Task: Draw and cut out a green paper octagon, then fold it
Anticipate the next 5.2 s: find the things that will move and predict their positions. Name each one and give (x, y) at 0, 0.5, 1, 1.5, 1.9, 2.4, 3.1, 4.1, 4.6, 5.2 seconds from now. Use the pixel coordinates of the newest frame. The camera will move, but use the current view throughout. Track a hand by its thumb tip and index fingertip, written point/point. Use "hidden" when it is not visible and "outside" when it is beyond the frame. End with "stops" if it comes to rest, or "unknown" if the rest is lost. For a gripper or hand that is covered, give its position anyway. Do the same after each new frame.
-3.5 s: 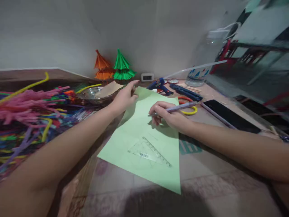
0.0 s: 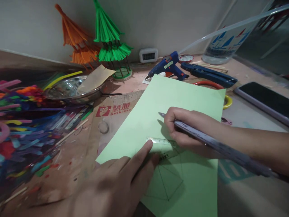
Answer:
purple pen: (212, 142) (212, 142) (212, 142) (202, 146) (195, 146) (193, 146) (194, 146) (193, 146) (197, 147) (191, 119)
left hand: (131, 175)/(155, 158) (135, 174)/(153, 159) (135, 172)/(154, 158) (130, 174)/(153, 156) (125, 180)/(156, 155) (124, 177)/(152, 156) (125, 176)/(156, 156) (126, 178)/(154, 158) (125, 180)/(156, 156) (135, 176)/(156, 157)
right hand: (171, 133)/(172, 134) (171, 132)/(168, 132) (171, 134)/(169, 133) (170, 149)/(169, 139) (176, 162)/(171, 143) (175, 158)/(171, 143) (175, 155)/(171, 144) (175, 156)/(172, 144) (174, 160)/(170, 143) (156, 135)/(159, 137)

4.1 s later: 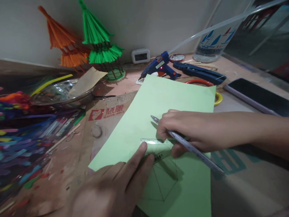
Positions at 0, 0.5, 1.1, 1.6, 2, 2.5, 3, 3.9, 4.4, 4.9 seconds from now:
light green paper sheet: (163, 138) (163, 138) (163, 138) (163, 138) (163, 138) (163, 138) (163, 138) (164, 136) (190, 141) (186, 145)
clear triangle ruler: (156, 151) (156, 150) (156, 151) (156, 151) (157, 151) (156, 151) (155, 151) (160, 170) (166, 171) (168, 173)
purple pen: (186, 145) (189, 145) (182, 117) (178, 118) (185, 121) (196, 118) (201, 116) (190, 80) (208, 96) (275, 157)
left hand: (121, 182)/(149, 158) (121, 183)/(151, 157) (130, 179)/(151, 157) (127, 178)/(150, 156) (128, 177)/(151, 157) (121, 180)/(149, 159) (119, 185)/(148, 157) (129, 158)/(124, 154) (141, 169)/(142, 157) (143, 193)/(165, 183)
right hand: (169, 156)/(166, 144) (168, 159)/(164, 143) (149, 136)/(153, 138) (145, 137)/(150, 139) (152, 138)/(155, 139) (163, 139)/(166, 141) (167, 138)/(172, 140) (174, 86)/(180, 78) unknown

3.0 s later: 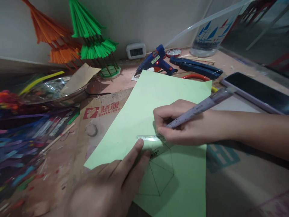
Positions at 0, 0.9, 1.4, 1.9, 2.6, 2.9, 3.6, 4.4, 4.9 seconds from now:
light green paper sheet: (159, 136) (161, 133) (187, 138) (183, 140) stops
clear triangle ruler: (152, 148) (157, 165) (162, 167) (165, 168) (156, 150) (157, 149) (157, 148) (156, 147) (155, 146)
purple pen: (196, 111) (186, 75) (203, 90) (268, 149) (186, 147) (187, 148) (187, 142) stops
left hand: (116, 182)/(145, 154) (125, 155)/(120, 152) (136, 166)/(138, 154) (139, 189)/(161, 179) (148, 168)/(153, 161) unknown
right hand: (162, 134)/(167, 136) (170, 81)/(176, 73) unknown

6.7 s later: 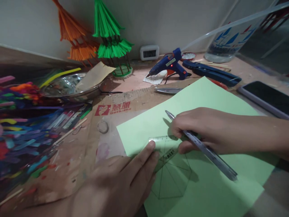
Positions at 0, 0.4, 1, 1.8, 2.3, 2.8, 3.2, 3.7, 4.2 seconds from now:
clear triangle ruler: (164, 148) (164, 148) (164, 148) (167, 148) (167, 148) (166, 149) (164, 149) (164, 149) (172, 174)
purple pen: (201, 145) (201, 145) (204, 145) (189, 111) (189, 112) (201, 111) (213, 122) (212, 124) (203, 96)
left hand: (141, 177)/(158, 158) (138, 176)/(158, 159) (138, 176)/(157, 159) (141, 181)/(158, 158) (141, 181)/(158, 157) (137, 182)/(158, 157) (134, 179)/(156, 158) (130, 180)/(154, 159) (154, 191)/(155, 181)
right hand: (178, 151)/(181, 142) (178, 151)/(181, 142) (180, 153)/(179, 141) (148, 128)/(164, 130) (147, 128)/(161, 131) (154, 128)/(170, 129) (159, 128)/(173, 129) (159, 130)/(171, 131) (157, 100)/(161, 109)

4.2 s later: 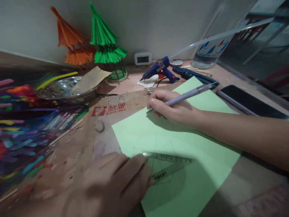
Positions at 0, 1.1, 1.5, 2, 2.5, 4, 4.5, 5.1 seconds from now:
light green paper sheet: (177, 140) (177, 140) (177, 140) (177, 140) (174, 138) (164, 145) stops
clear triangle ruler: (163, 166) (157, 155) (160, 156) (159, 154) (159, 154) (156, 157) (153, 164) (154, 169)
purple pen: (184, 97) (178, 120) (179, 121) (177, 121) (195, 99) (183, 138) (183, 142) (181, 143)
left hand: (145, 177)/(147, 171) (83, 124)/(82, 122) (145, 173)/(145, 143) (137, 148)/(140, 134) (122, 133)/(126, 118) (143, 169)/(152, 163) (144, 174)/(147, 167) (142, 180)/(157, 174)
right hand: (148, 100)/(151, 109) (158, 114)/(160, 115) (159, 115)/(160, 115) (157, 115)/(156, 114) (186, 100)/(191, 92) (153, 136)/(164, 129) (152, 143)/(164, 135) (154, 139)/(163, 136)

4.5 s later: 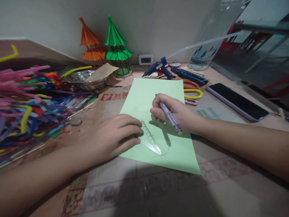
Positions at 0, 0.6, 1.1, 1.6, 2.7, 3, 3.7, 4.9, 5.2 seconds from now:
clear triangle ruler: (147, 139) (148, 142) (148, 143) stops
purple pen: (169, 115) (168, 116) (167, 116) (171, 116) (167, 119) (167, 119) (167, 120) (168, 122) (169, 122)
left hand: (139, 139)/(142, 136) (137, 141)/(149, 141) (135, 141)/(149, 141) (137, 142)/(149, 141) (135, 142)/(148, 141) (136, 141)/(149, 141) (136, 142)/(148, 141) (143, 139)/(149, 137) (143, 138)/(151, 136)
right hand: (146, 113)/(156, 112) (148, 112)/(156, 112) (148, 113)/(156, 113) (146, 111)/(156, 112) (147, 114)/(154, 115) (148, 115)/(154, 116) (148, 116)/(153, 116) (148, 118)/(153, 118) (148, 118)/(152, 118)

